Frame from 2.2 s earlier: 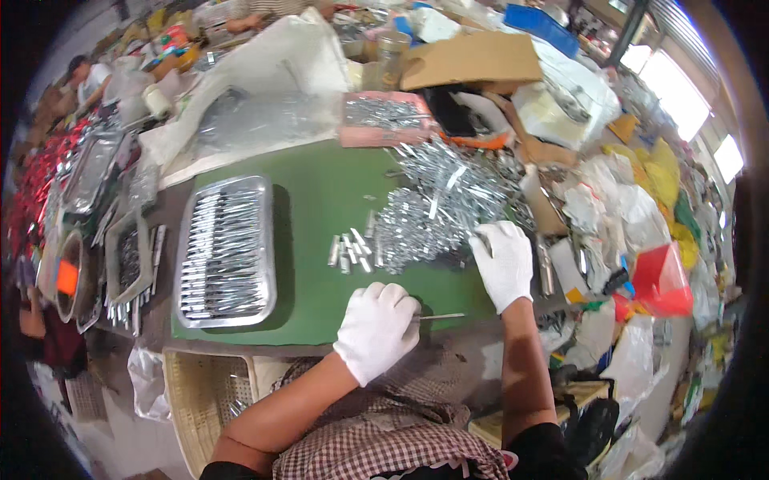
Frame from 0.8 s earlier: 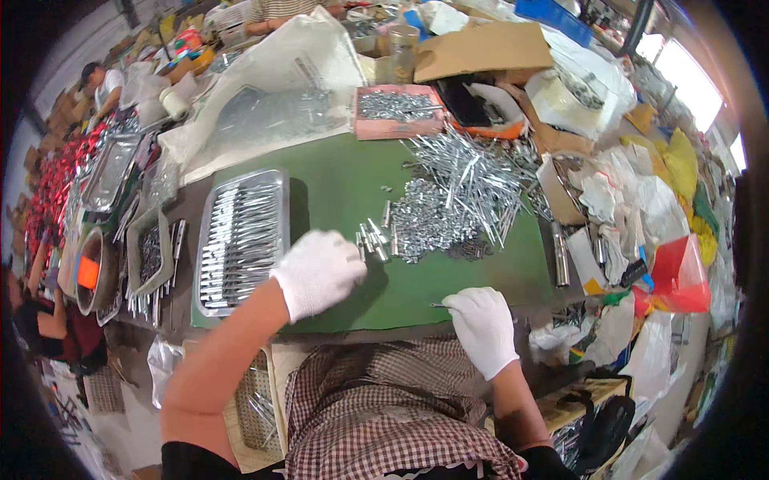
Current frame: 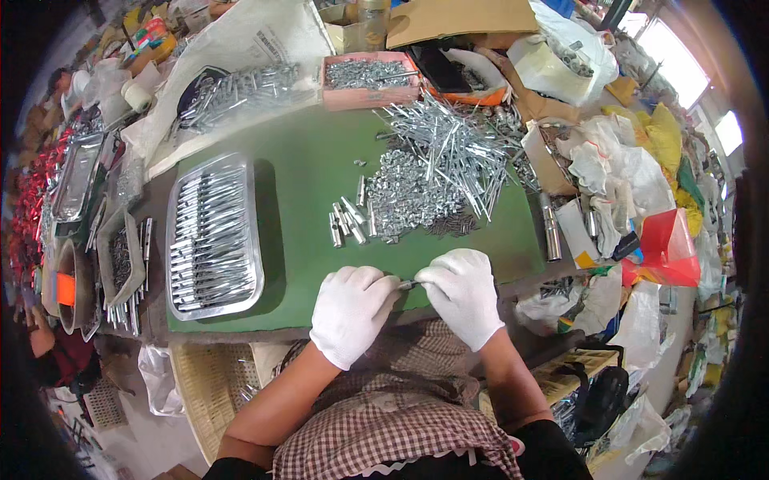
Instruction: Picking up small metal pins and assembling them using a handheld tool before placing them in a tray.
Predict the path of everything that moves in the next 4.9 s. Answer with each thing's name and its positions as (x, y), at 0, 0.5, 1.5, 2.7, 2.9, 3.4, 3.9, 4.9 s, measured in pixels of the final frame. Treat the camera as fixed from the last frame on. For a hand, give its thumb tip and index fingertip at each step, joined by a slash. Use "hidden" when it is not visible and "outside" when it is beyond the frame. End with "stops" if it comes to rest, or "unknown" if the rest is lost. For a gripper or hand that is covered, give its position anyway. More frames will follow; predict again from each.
thick steel cylindrical tool: (550, 228) (550, 228) (550, 228) (498, 258) (541, 227) (553, 225) stops
thin steel rod: (418, 283) (433, 274) (422, 280) (442, 269) (442, 272) (231, 208) (217, 217) hidden
short steel sleeve: (402, 286) (411, 282) (411, 283) (415, 282) (418, 284) hidden hidden hidden
left hand: (392, 295)/(395, 283) (400, 293)/(404, 282) (404, 294)/(401, 284) (405, 293)/(408, 277) (414, 293)/(415, 280) (204, 242)/(201, 231) (192, 233)/(193, 227) (397, 300)/(404, 288)
right hand: (429, 281)/(425, 279) (461, 237)/(458, 235) (425, 287)/(421, 269) (491, 285)/(514, 241) (536, 247)/(552, 217) (475, 189)/(476, 186) (493, 210)/(491, 203) (442, 274)/(438, 264)

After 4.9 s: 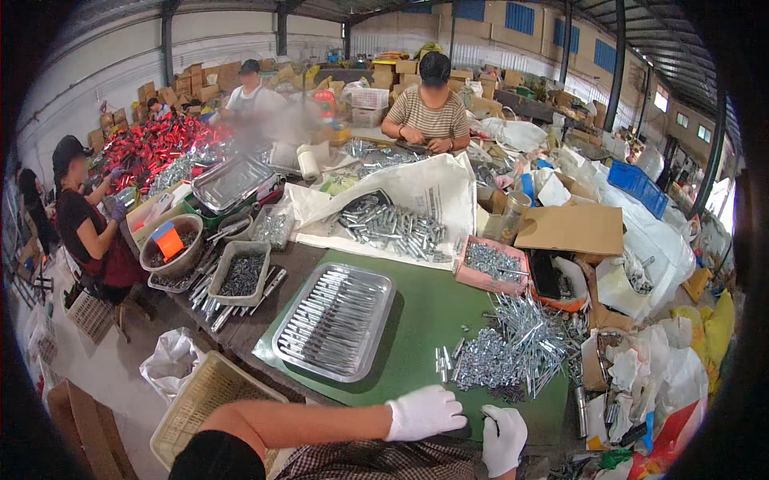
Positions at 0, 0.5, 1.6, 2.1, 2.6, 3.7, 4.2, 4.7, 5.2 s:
thin steel rod: (483, 414) (488, 408) (482, 417) (480, 418) (472, 421) (483, 418) (467, 420) (463, 418) (485, 411)
left hand: (444, 427)/(454, 421) (444, 414)/(461, 394) (449, 429)/(452, 418) (450, 418)/(450, 411) (448, 422)/(455, 415) (455, 422)/(453, 417) (453, 425)/(457, 416) (452, 426)/(457, 416) (448, 417)/(454, 410)
right hand: (486, 421)/(486, 413) (494, 413)/(491, 405) (486, 423)/(484, 418) (489, 425)/(488, 419) (482, 427)/(481, 421) (520, 396)/(522, 395) (474, 420)/(476, 417) (465, 422)/(469, 421) (517, 414)/(524, 412)

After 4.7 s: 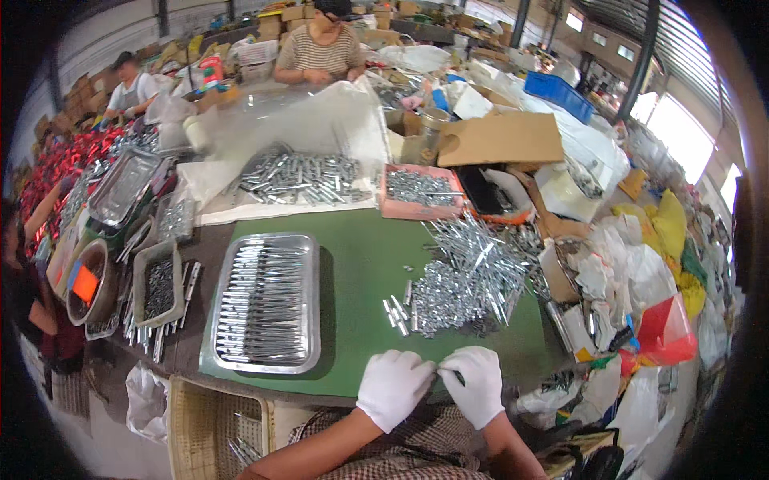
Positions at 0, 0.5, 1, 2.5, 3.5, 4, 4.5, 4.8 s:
thick steel cylindrical tool: (560, 328) (560, 328) (538, 330) hidden (555, 326) stops
thin steel rod: (439, 368) (459, 354) (459, 360) (262, 266) hidden hidden hidden hidden
thin steel rod: hidden hidden hidden hidden (495, 312) (453, 375) stops
left hand: (431, 379)/(431, 368) (423, 372)/(427, 363) (425, 375)/(425, 365) (231, 283)/(229, 274) (265, 279)/(260, 275) (375, 321)/(372, 314) (426, 383)/(427, 375) (425, 384)/(427, 378)
right hand: (443, 371)/(446, 370) (494, 346)/(500, 344) (529, 347)/(545, 311) (501, 249)/(505, 245) (493, 338)/(478, 327) (462, 380)/(458, 374) (463, 375)/(460, 371) (458, 374)/(456, 372)

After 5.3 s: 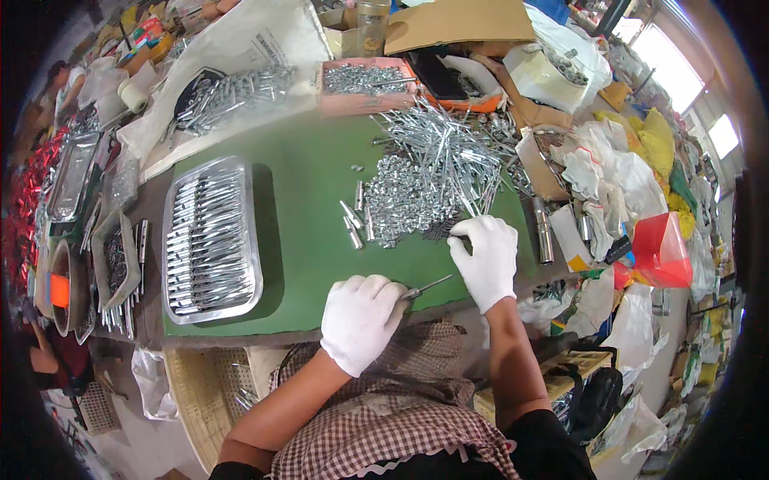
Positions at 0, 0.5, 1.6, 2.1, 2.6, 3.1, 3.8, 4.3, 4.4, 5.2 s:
thick steel cylindrical tool: (543, 230) (543, 230) (543, 230) (537, 217) (444, 298) (474, 279) (543, 231) stops
thin steel rod: (434, 283) (426, 288) (421, 288) (438, 280) (424, 289) (438, 279) (279, 227) (211, 204) hidden hidden
short steel sleeve: (356, 239) (356, 239) (356, 239) (356, 239) (356, 239) (356, 239) (356, 239) (356, 239) (356, 239) (410, 293)
left hand: (397, 303)/(398, 297) (400, 303)/(399, 296) (398, 304)/(397, 296) (399, 303)/(398, 296) (400, 303)/(399, 296) (402, 301)/(403, 288) (239, 238)/(242, 228) (188, 224)/(188, 221) (208, 223)/(210, 219) (403, 300)/(405, 291)
right hand: (455, 239)/(457, 236) (428, 292)/(431, 285) (422, 290)/(421, 278) (512, 244)/(520, 216) (444, 322)/(449, 277) (468, 301)/(484, 259) (484, 181)/(496, 180) (525, 199)/(525, 186) (509, 234)/(507, 219) (443, 290)/(439, 285)

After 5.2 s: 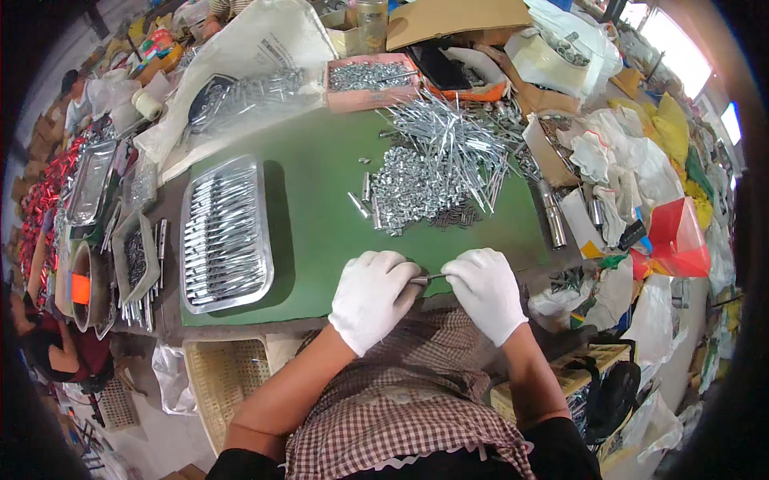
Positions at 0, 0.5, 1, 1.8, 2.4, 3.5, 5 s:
thick steel cylindrical tool: (552, 214) (552, 214) (552, 214) (552, 214) (480, 258) hidden (547, 221)
thin steel rod: (440, 276) (435, 275) (447, 268) (449, 267) (450, 267) (227, 201) hidden
thin steel rod: hidden hidden hidden hidden hidden (527, 148) (443, 270)
short steel sleeve: (359, 205) (359, 205) (359, 205) (359, 205) (359, 205) (359, 205) (417, 274)
left hand: (414, 288)/(415, 278) (409, 290)/(414, 277) (409, 290)/(413, 276) (408, 292)/(409, 282) (410, 289)/(413, 275) (205, 210)/(207, 204) (407, 286)/(412, 274)
right hand: (454, 278)/(449, 273) (449, 274)/(446, 270) (470, 231)/(469, 230) (425, 285)/(424, 281) (477, 287)/(486, 241) (524, 143)/(526, 141) (458, 274)/(456, 270)

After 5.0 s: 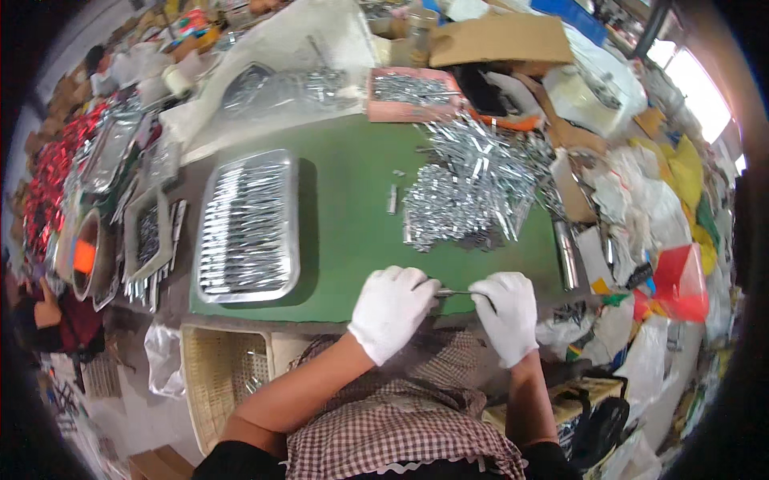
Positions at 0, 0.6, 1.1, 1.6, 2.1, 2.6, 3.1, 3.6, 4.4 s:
thick steel cylindrical tool: (566, 254) (566, 254) (566, 254) (566, 254) (570, 249) (481, 304) (540, 277) (582, 272) hidden
thin steel rod: (464, 292) (458, 291) (459, 291) (466, 288) (472, 284) (459, 291) (475, 284) (436, 284) (263, 176)
left hand: (429, 303)/(435, 292) (429, 303)/(436, 290) (431, 301)/(436, 290) (433, 305)/(430, 298) (436, 300)/(438, 290) (431, 302)/(435, 289) (436, 300)/(441, 285) (393, 285)/(393, 277) (242, 189)/(236, 189)
right hand: (478, 297)/(476, 294) (472, 295)/(471, 291) (477, 278)/(478, 273) (452, 302)/(453, 299) (571, 264)/(583, 240) (470, 336)/(483, 291) (528, 295)/(556, 262) (526, 199)/(534, 194) (579, 198)/(577, 195)

